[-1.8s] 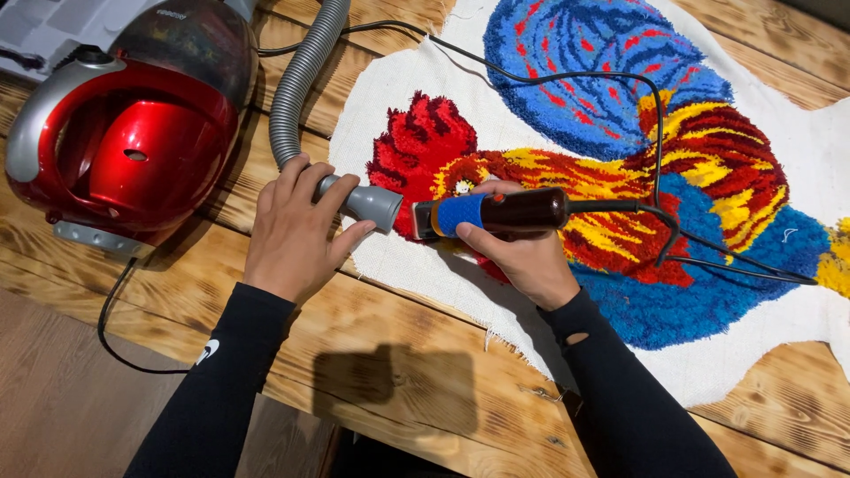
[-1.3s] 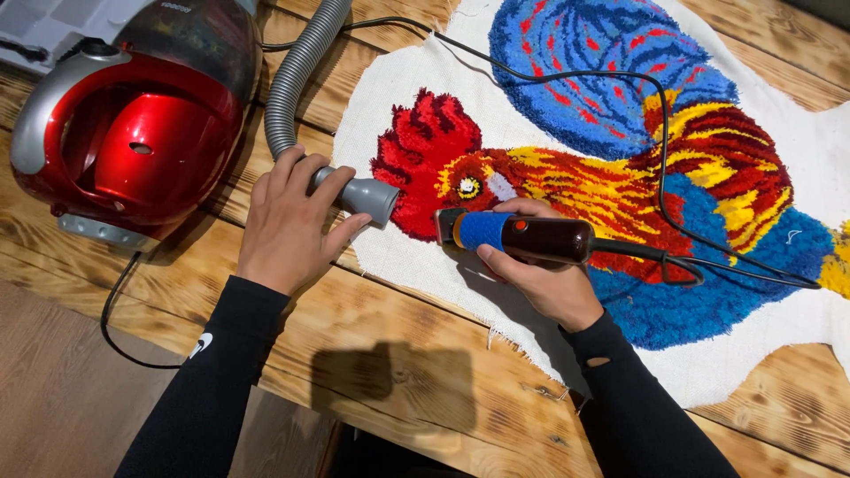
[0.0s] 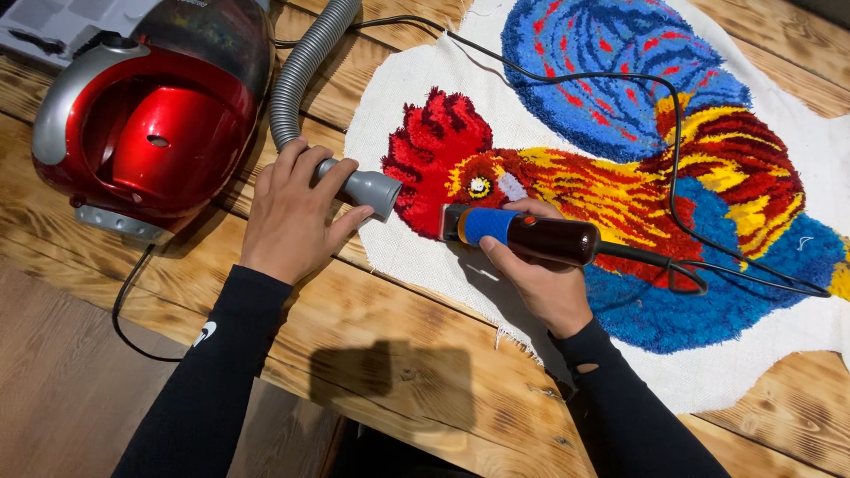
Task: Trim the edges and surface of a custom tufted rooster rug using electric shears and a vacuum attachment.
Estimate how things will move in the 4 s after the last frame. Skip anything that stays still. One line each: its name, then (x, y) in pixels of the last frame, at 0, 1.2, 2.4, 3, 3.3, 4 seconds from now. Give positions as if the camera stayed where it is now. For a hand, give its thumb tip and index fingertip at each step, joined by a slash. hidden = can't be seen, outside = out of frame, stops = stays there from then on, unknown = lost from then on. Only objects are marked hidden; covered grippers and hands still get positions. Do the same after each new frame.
electric shears with blue band: (521, 234) (510, 234) (470, 227) (486, 222) (476, 216) (450, 196)
grey ribbed vacuum hose with nozzle: (287, 96) (279, 98) (273, 96) (269, 95) (266, 94) (261, 95)
left hand: (368, 215)/(350, 167) (362, 214)/(344, 166) (360, 212)/(340, 165) (357, 208)/(336, 159) (355, 208)/(334, 159) (352, 206)/(329, 159)
right hand: (483, 246)/(503, 212) (470, 245)/(496, 212) (435, 240)/(464, 205) (448, 230)/(476, 200) (434, 227)/(464, 194) (410, 208)/(442, 178)

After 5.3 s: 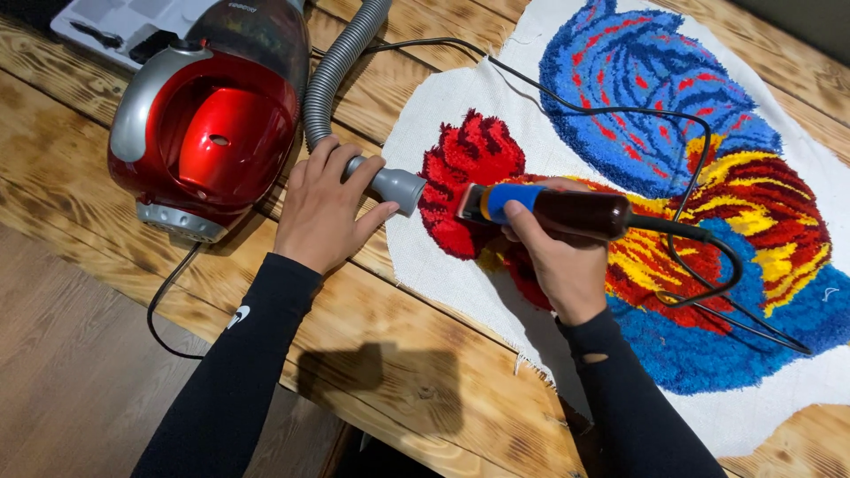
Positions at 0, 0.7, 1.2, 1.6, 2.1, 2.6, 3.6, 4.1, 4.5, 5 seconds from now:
electric shears with blue band: (547, 208) (553, 231) (544, 221) (541, 211) (589, 218) (561, 212) (534, 197) (625, 173) (617, 152) (593, 145)
grey ribbed vacuum hose with nozzle: (319, 100) (338, 93) (337, 92) (339, 90) (344, 89) (349, 79) (339, 76) (382, 76) stops
left hand: (395, 208)/(378, 161) (414, 206)/(399, 159) (413, 207)/(398, 160) (414, 208)/(400, 161) (418, 207)/(405, 158) (426, 197)/(413, 150) (416, 195)/(401, 148) (452, 216)/(445, 168) (455, 211)/(445, 167) (457, 206)/(443, 163)
right hand: (509, 212)/(532, 190) (519, 231)/(542, 209) (510, 221)/(532, 201) (516, 210)/(535, 191) (559, 215)/(584, 201) (528, 209)/(548, 195) (507, 194)/(525, 179) (623, 164)/(610, 173) (604, 154)/(603, 162) (572, 148)/(573, 151)

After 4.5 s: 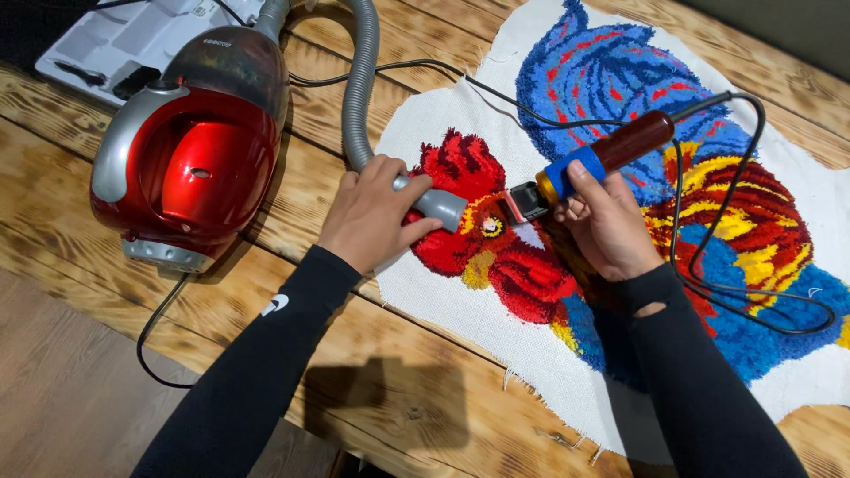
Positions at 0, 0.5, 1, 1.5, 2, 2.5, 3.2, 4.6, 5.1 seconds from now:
electric shears with blue band: (591, 162) (569, 156) (550, 158) (553, 152) (532, 158) (525, 165) (544, 175) (602, 165) (600, 166)
grey ribbed vacuum hose with nozzle: (356, 100) (355, 100) (340, 106) (341, 105) (340, 106) (340, 105) (351, 81) (358, 58) (367, 57)
left hand: (439, 226)/(427, 184) (440, 222)/(425, 180) (427, 236)/(408, 194) (427, 234)/(410, 191) (426, 233)/(410, 192) (426, 235)/(410, 193) (443, 215)/(422, 175) (495, 184)/(465, 147) (492, 186)/(464, 149)
right hand: (578, 165)/(579, 173) (549, 160)/(551, 163) (524, 169)/(527, 169) (523, 166)/(530, 164) (503, 175)/(510, 170) (496, 184)/(504, 171) (544, 162)/(511, 176) (581, 150)/(564, 152) (573, 160)/(563, 157)

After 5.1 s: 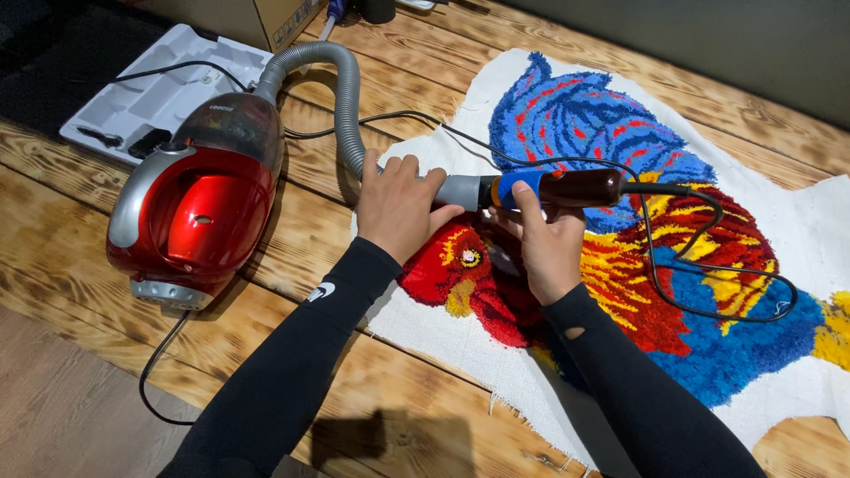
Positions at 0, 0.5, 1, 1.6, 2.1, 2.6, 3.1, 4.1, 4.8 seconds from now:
electric shears with blue band: (550, 189) (611, 209) (610, 216) (610, 217) (607, 216) (605, 214) (603, 215) (605, 212) (634, 201)
grey ribbed vacuum hose with nozzle: (347, 106) (389, 124) (417, 123) (404, 138) (407, 148) (434, 158) (451, 169) (495, 188) (479, 163)
red and silver vacuum cleaner: (199, 197) (204, 196) (201, 199) (205, 194) (208, 195) (212, 192) (219, 191) (258, 195) (251, 175)
left hand: (459, 210)/(434, 179) (475, 267)/(466, 230) (504, 278)/(497, 238) (462, 303)/(458, 264) (466, 310)/(463, 270) (493, 336)/(489, 295) (514, 344)/(508, 303) (639, 376)/(621, 334) (605, 310)/(577, 273)
right hand: (524, 184)/(519, 182) (614, 199)/(599, 214) (617, 206)/(600, 221) (616, 206)/(601, 220) (614, 204)/(596, 217) (609, 203)/(594, 218) (609, 204)/(593, 215) (610, 202)/(588, 219) (643, 187)/(619, 208)

